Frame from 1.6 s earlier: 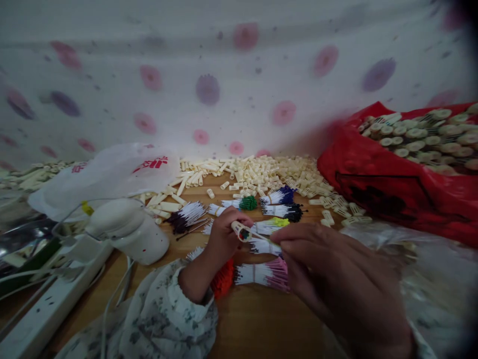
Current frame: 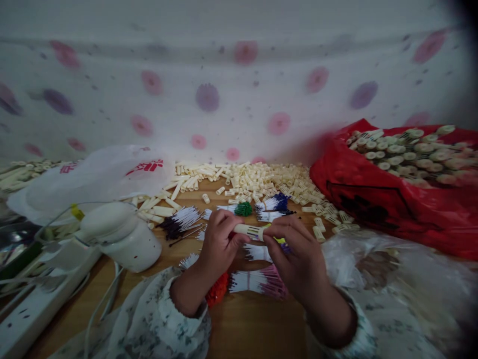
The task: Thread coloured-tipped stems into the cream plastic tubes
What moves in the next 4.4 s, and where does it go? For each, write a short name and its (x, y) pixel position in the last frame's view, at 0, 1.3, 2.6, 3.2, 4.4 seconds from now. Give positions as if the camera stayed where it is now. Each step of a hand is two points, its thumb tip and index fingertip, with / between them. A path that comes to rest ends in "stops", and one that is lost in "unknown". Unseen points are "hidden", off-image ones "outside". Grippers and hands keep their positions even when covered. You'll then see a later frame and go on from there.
cream slotted plastic tube: (249, 230) (243, 227) (246, 231) (251, 238) (230, 229)
black-tipped stem: hidden hidden (283, 218) (264, 227) (264, 227)
left hand: (251, 238)/(246, 230) (244, 228)/(241, 235) (244, 232)/(245, 236) (253, 240)/(254, 239) (237, 222)/(239, 223)
right hand: (269, 236)/(262, 238) (294, 219)/(289, 218) (292, 216)/(290, 219) (275, 230)/(276, 234) (310, 242)/(299, 229)

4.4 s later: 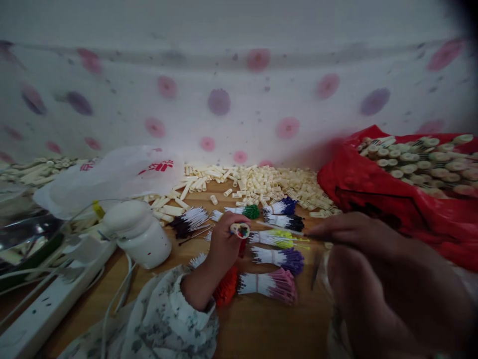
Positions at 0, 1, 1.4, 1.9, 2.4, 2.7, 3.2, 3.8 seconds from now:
cream slotted plastic tube: (240, 230) (253, 231) (253, 227) (253, 225) (247, 217) (249, 219) stops
black-tipped stem: (282, 229) (267, 235) (266, 230) hidden hidden hidden hidden hidden
left hand: (247, 224)/(249, 226) (251, 239)/(254, 216) (252, 235)/(249, 220) (252, 228)/(245, 216) (244, 220)/(246, 219) (245, 221)/(248, 219) stops
right hand: (327, 246)/(319, 233) (272, 236)/(269, 236) (270, 231)/(267, 233) (265, 233)/(265, 236) (295, 204)/(290, 204) (288, 209)/(286, 208) (288, 211)/(287, 210) (282, 210)/(283, 212)

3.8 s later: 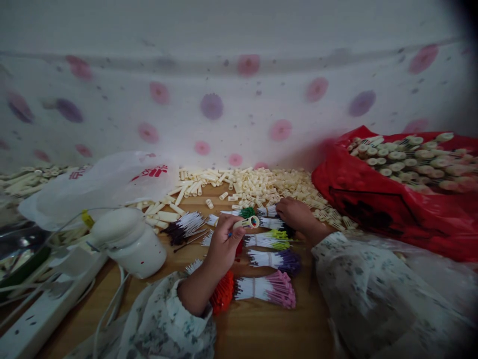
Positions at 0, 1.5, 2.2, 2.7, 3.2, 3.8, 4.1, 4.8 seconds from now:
cream slotted plastic tube: (248, 222) (231, 226) (244, 235) (237, 236) (237, 239) (242, 240) (244, 235) (247, 234)
dark blue-tipped stem: hidden (272, 228) (258, 234) (260, 245) (263, 248) (270, 255) (277, 249) (264, 237)
left hand: (244, 226)/(246, 223) (249, 227)/(244, 234) (260, 240)/(256, 254) (263, 246)/(265, 262) (249, 232)/(246, 240) (253, 237)/(251, 227) (248, 240)/(247, 221) (246, 239)/(247, 221)
right hand: (278, 211)/(279, 213) (271, 231)/(268, 237) (265, 229)/(259, 227) (267, 237)/(265, 236) unknown

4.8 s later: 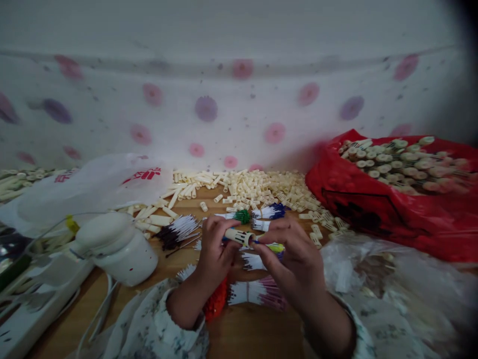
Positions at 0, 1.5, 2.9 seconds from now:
left hand: (238, 243)/(239, 224) (243, 235)/(238, 224) (247, 237)/(244, 230)

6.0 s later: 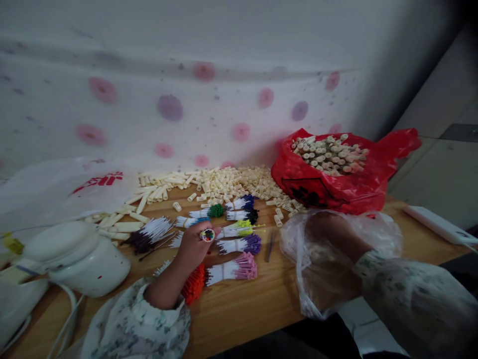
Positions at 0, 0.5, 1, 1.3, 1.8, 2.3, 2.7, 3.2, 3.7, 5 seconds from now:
cream slotted plastic tube: (207, 235) (200, 231) (193, 239) (203, 241) (214, 238) (215, 236) (213, 232) (210, 233) (215, 236) (209, 233)
small cream plastic cap: hidden (229, 222) (212, 224) (218, 226) (221, 230) hidden hidden hidden hidden (246, 211)
left hand: (221, 228)/(211, 241) (224, 230)/(227, 219) (215, 223)/(217, 224) (221, 229)/(220, 229) (223, 234)/(216, 242) (223, 235)/(216, 243) (223, 232)/(218, 237) (224, 231)/(217, 238) (225, 234)/(217, 241) (219, 229)/(223, 227)
right hand: (318, 223)/(316, 227) (243, 211)/(242, 205) (225, 217)/(222, 214) (223, 222)/(220, 219) (223, 224)/(227, 234) (222, 227)/(225, 235) (223, 226)/(225, 231) (225, 228)/(224, 231) (226, 226)/(230, 235) (251, 212)/(250, 212)

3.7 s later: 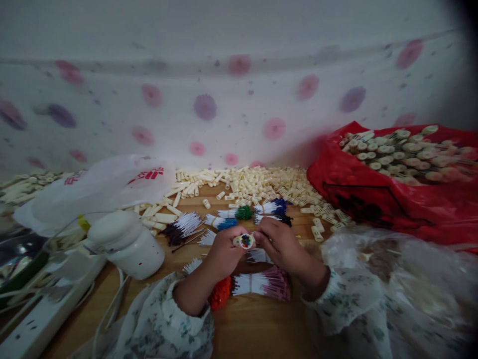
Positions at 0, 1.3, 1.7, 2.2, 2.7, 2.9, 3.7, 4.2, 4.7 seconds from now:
cream slotted plastic tube: (243, 241) (238, 237) (244, 243) (243, 240) (248, 234) (248, 234) (247, 238) (259, 243) outside
small cream plastic cap: hidden (285, 221) (258, 245) (250, 240) (257, 222) (257, 221) (254, 224) (277, 232) outside
left hand: (255, 241)/(246, 248) (248, 234)/(252, 232) (250, 245)/(253, 241) (243, 244)/(250, 242) (260, 239)/(260, 240) (267, 243)/(267, 236) (266, 250)/(257, 251) (267, 265)/(265, 256) (253, 229)/(248, 237)
right hand: (257, 233)/(260, 243) (292, 223)/(291, 224) (267, 253)/(262, 250) (257, 246)/(252, 246) (268, 223)/(263, 221) (260, 229)/(255, 216) (263, 223)/(252, 217) (278, 229)/(279, 233) outside

